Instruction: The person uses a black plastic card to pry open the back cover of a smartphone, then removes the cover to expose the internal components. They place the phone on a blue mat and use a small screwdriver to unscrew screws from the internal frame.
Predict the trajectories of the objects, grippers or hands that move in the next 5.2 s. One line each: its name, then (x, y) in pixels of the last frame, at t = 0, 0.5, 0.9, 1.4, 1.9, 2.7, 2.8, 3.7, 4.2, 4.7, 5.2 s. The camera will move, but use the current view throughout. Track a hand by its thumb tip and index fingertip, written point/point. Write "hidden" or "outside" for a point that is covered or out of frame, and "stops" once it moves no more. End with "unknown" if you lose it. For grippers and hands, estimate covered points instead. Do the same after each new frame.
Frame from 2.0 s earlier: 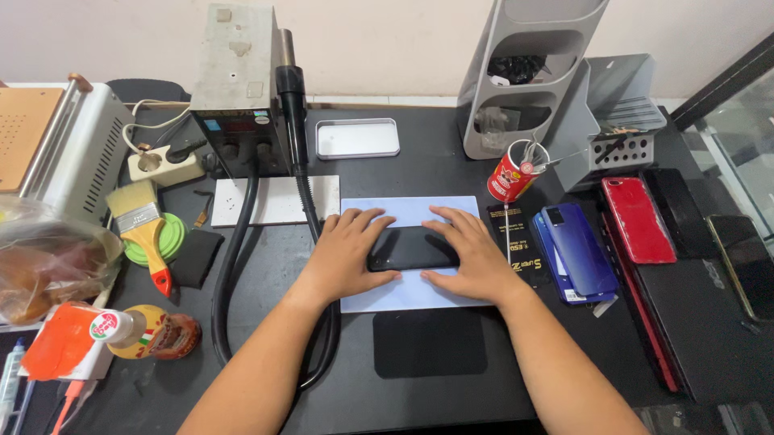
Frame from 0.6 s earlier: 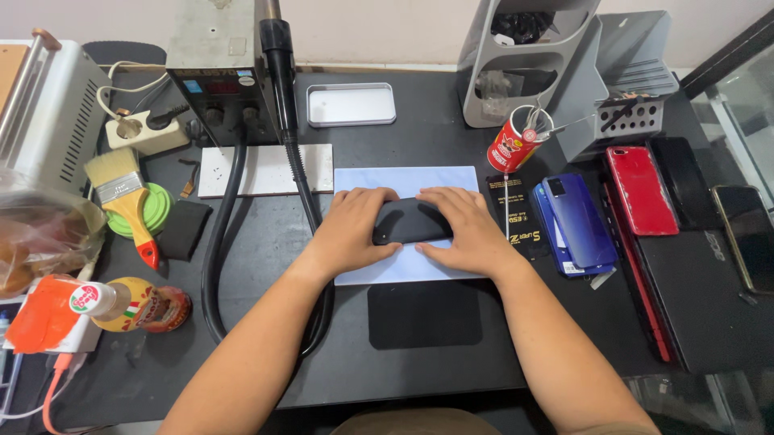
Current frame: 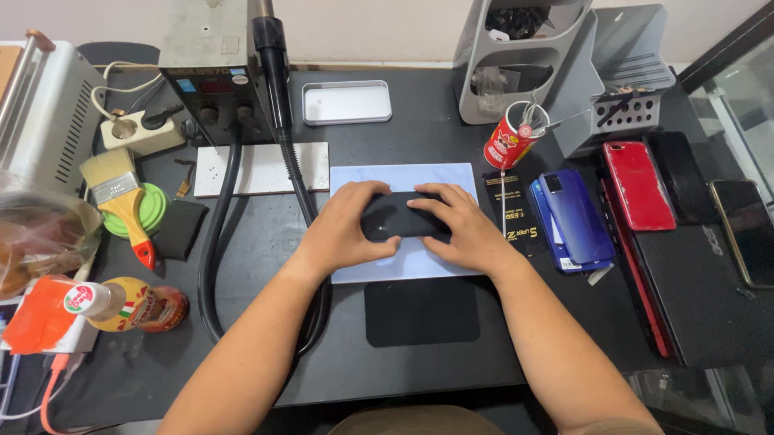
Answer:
black smartphone: (404, 216) (411, 186) (401, 188) (396, 201) (376, 194) (371, 215) (368, 214) (358, 206) (362, 208) (368, 210) (376, 217)
black plastic card with gold lettering: (513, 214) (513, 214) (513, 214) (513, 214) (513, 214) (509, 214) (510, 214) (509, 217) (510, 220) (511, 224) (529, 170)
left hand: (394, 241)/(387, 190) (397, 215)/(385, 164) (388, 203)/(383, 163) (406, 228)/(387, 167) (363, 206)/(404, 191) (378, 214)/(386, 187) (374, 209)/(391, 190) (347, 191)/(397, 185) (359, 197)/(397, 189) (368, 201)/(405, 193) (373, 216)/(400, 194)
right hand: (427, 243)/(412, 205) (424, 212)/(411, 199) (418, 224)/(420, 181) (412, 243)/(406, 200) (416, 230)/(408, 198) (471, 206)/(491, 186) (483, 203)/(496, 185) (487, 213)/(510, 180) (486, 218)/(513, 180) (495, 226)/(526, 176) (511, 163)/(510, 156)

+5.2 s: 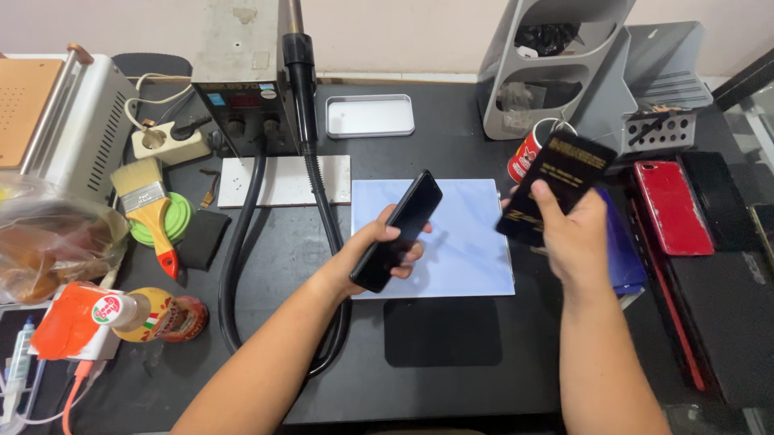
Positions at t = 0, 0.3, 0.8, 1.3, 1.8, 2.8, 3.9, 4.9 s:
black smartphone: (395, 231) (411, 241) (434, 227) (391, 228) (375, 218) (370, 219) (370, 221) (381, 228)
black plastic card with gold lettering: (555, 187) (509, 208) (521, 176) (501, 193) (485, 198) (478, 206) (455, 267) (458, 259)
left hand: (393, 230)/(420, 208) (396, 261)/(432, 217) (406, 233)/(404, 195) (405, 213)/(396, 189) (392, 213)/(360, 174) (390, 209)/(351, 180) (390, 205)/(351, 182) (400, 213)/(367, 192)
right hand: (535, 180)/(534, 173) (501, 201)/(496, 198) (508, 197)/(516, 177) (455, 224)/(455, 224) (437, 246)/(439, 243) (426, 256)/(432, 251) (428, 254)/(434, 252) (430, 245)/(438, 245)

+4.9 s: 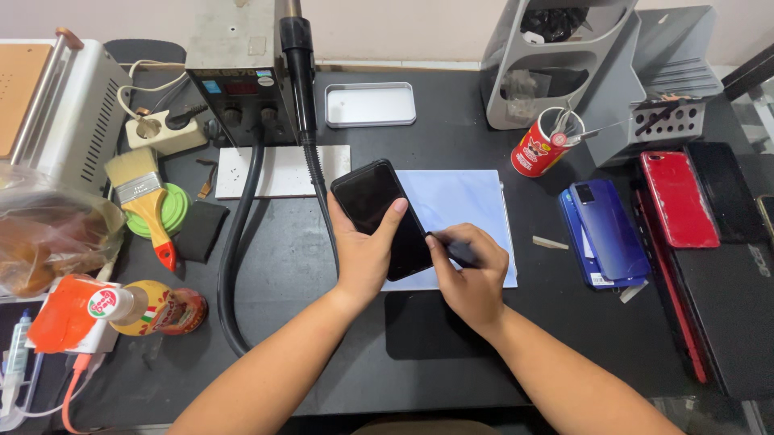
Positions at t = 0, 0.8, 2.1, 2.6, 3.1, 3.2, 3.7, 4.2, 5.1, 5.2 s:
black smartphone: (382, 220) (382, 218) (390, 222) (390, 220) (391, 226) (392, 226) (407, 232) (409, 232) (417, 239) (418, 241)
black plastic card with gold lettering: (461, 251) (481, 207) (457, 238) (434, 242) (470, 218) (468, 221) (454, 257) (464, 236) (511, 207) (507, 214)
left hand: (401, 205)/(367, 183) (391, 191)/(365, 174) (401, 198)/(377, 181) (402, 197)/(376, 182) (401, 202)/(377, 185) (405, 202)/(381, 185) (423, 213)/(401, 193) (426, 213)/(405, 193) (436, 221)/(414, 202) (437, 226)/(415, 208)
right hand: (431, 237)/(440, 237) (427, 236)/(432, 230) (432, 234)/(438, 232) (432, 230)/(438, 228) (429, 230)/(435, 227) (430, 230)/(435, 226) (441, 226)/(448, 224) (442, 218)/(449, 219) (448, 218)/(451, 219) (449, 218)/(456, 216)

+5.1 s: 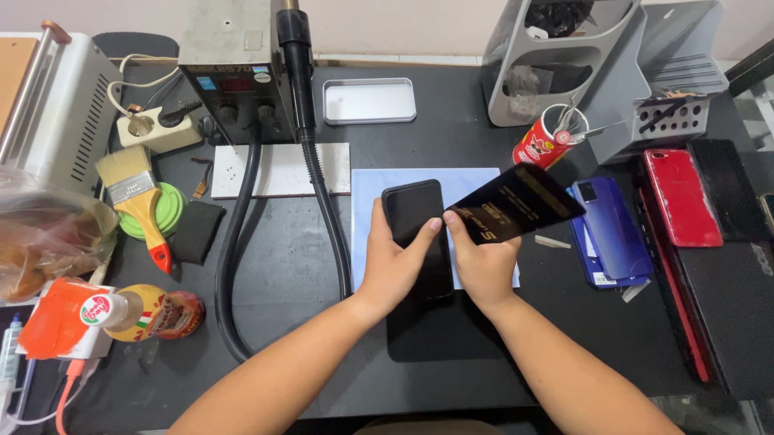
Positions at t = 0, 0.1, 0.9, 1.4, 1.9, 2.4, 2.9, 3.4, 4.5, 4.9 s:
black smartphone: (417, 238) (419, 240) (423, 243) (423, 243) (422, 243) (420, 247) (410, 253) (410, 261) stops
black plastic card with gold lettering: (513, 205) (508, 212) (537, 181) (543, 188) (539, 194) (487, 244) (473, 205) (469, 186) (463, 191) (444, 195)
left hand: (437, 220)/(414, 200) (438, 224)/(415, 206) (453, 250)/(423, 214) (450, 256)/(429, 214) (444, 261)/(424, 218) (441, 268)/(425, 227) (430, 270)/(417, 215) (427, 283)/(418, 223) (425, 282)/(411, 219) (423, 283)/(411, 224)
right hand: (448, 217)/(452, 217) (450, 216)/(456, 214) (464, 207)/(466, 207) (471, 212)/(470, 209) (470, 221)/(473, 215) (466, 224)/(470, 215) (448, 216)/(454, 207) (441, 218)/(441, 207) (437, 216)/(440, 211) (438, 214)/(440, 202)

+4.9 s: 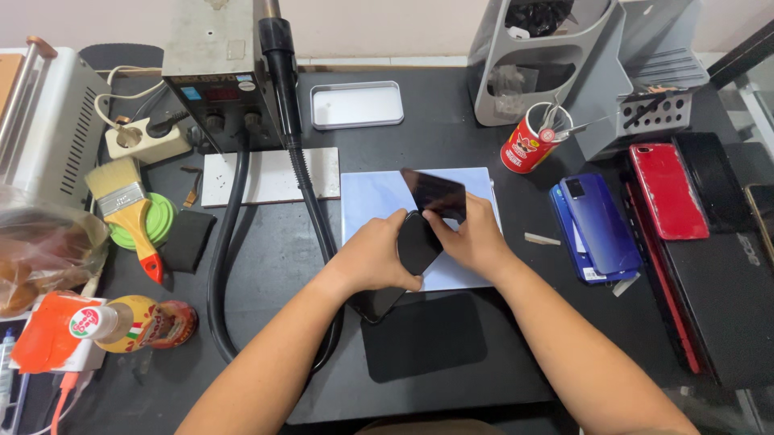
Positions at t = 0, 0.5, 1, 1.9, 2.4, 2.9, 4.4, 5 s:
black plastic card with gold lettering: (435, 196) (438, 187) (447, 196) (468, 175) (448, 191) (419, 193) (421, 212) (413, 227)
left hand: (416, 285)/(403, 226) (417, 282)/(403, 229) (418, 284)/(401, 230) (418, 284)/(401, 235) (417, 290)/(401, 243) (417, 289)/(402, 242) (416, 291)/(413, 238) (411, 297)/(405, 249)
right hand: (429, 215)/(431, 203) (426, 213)/(429, 201) (425, 213)/(430, 207) (427, 213)/(430, 211) (429, 221)/(430, 212) (427, 220)/(424, 212) (429, 222)/(426, 216) (426, 227)/(422, 223)

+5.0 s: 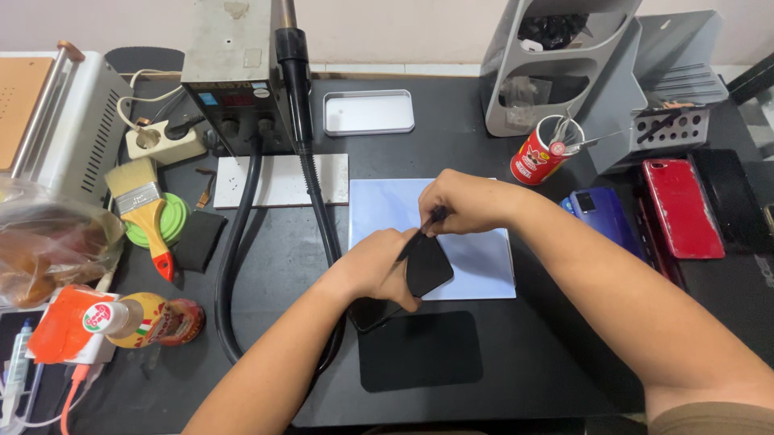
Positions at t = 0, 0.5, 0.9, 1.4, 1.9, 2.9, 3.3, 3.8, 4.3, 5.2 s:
black smartphone: (404, 279) (403, 279) (402, 267) (371, 207) (367, 213) (359, 215) stops
black plastic card with gold lettering: (421, 234) (428, 231) (436, 206) (457, 174) (460, 208) (461, 223) (460, 243) (421, 280) (427, 256) (404, 232)
left hand: (416, 305)/(412, 257) (411, 305)/(410, 257) (391, 290)/(406, 231) (364, 186)/(367, 173) (360, 183)/(369, 181) (353, 187)/(362, 192) (350, 191)/(358, 194) (360, 198)/(368, 201) (360, 200)/(363, 199) (354, 199)/(357, 198)
right hand: (433, 236)/(430, 231) (436, 242)/(432, 237) (450, 241)/(446, 234) (431, 221)/(433, 218) (430, 242)/(432, 236) (423, 245)/(425, 238) (426, 248)/(421, 240) (426, 261)/(425, 239) (435, 259)/(422, 236) (416, 248)/(418, 236)

